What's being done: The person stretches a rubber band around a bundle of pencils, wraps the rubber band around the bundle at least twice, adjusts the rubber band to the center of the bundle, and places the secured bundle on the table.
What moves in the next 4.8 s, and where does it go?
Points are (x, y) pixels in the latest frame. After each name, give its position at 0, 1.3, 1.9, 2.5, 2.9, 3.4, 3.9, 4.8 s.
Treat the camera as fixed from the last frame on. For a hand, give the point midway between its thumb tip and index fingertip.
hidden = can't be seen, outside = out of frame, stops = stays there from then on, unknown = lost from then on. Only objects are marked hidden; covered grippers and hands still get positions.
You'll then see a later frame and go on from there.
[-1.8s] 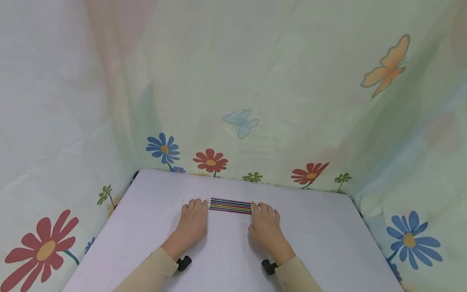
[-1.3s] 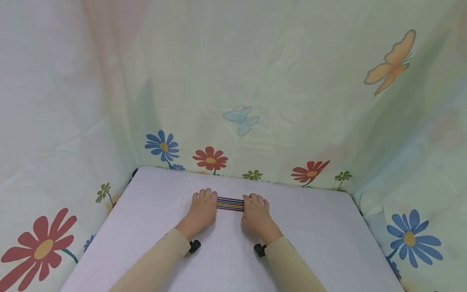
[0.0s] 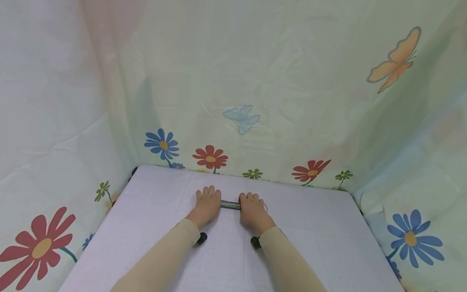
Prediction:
red rubber band: (265, 208) (265, 208) (265, 208) (265, 208) (265, 208) hidden hidden (253, 205)
right hand: (251, 206) (251, 204) (250, 201) (252, 201) (251, 201) (260, 204) (269, 210) (267, 204)

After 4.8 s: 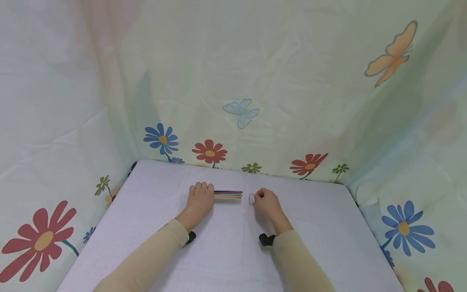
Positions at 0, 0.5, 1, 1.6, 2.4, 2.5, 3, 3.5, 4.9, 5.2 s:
right hand: (266, 198) (268, 194) (265, 197) (261, 199) (259, 201) (258, 201) (257, 201) (259, 197) (252, 196) (252, 199)

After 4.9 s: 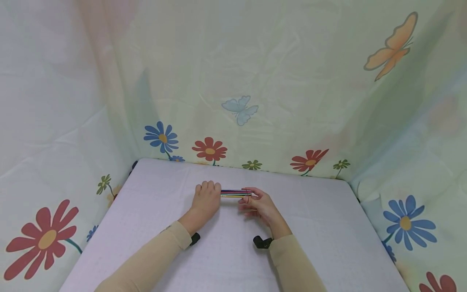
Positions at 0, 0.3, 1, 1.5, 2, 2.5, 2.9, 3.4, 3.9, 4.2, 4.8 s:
right hand: (252, 193) (253, 196) (249, 202) (258, 193) (265, 193) (264, 194) (265, 191) (256, 192) (259, 194) (260, 197) (249, 200)

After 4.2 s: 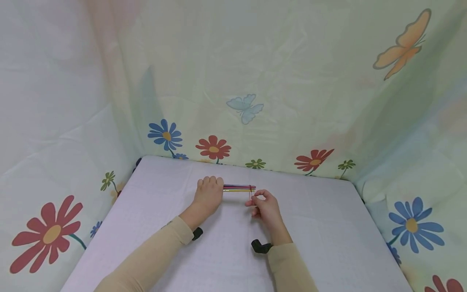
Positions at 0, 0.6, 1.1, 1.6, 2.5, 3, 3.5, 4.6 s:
right hand: (263, 197) (253, 199) (257, 192) (265, 189) (270, 189) (264, 190) (262, 190) (264, 194)

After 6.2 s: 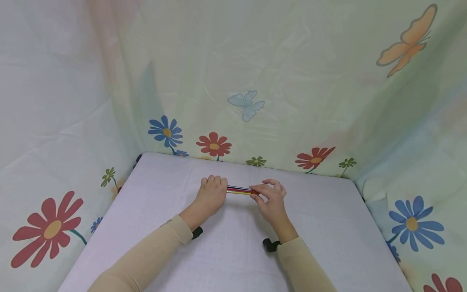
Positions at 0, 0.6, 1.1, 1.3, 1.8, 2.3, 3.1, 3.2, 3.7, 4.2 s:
red rubber band: (252, 191) (248, 195) (251, 194) (251, 195) (246, 197) stops
right hand: (260, 192) (253, 194) (261, 196) (260, 196) (253, 197) (257, 195) (253, 196) (252, 197) (250, 198) (257, 196)

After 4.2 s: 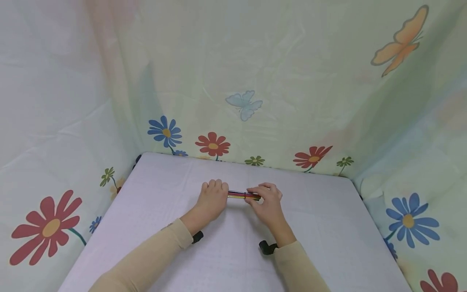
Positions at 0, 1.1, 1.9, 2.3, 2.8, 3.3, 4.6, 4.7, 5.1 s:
right hand: (256, 195) (255, 196) (250, 195) (253, 196) (248, 197) (253, 196) (250, 199) (249, 198) (245, 197)

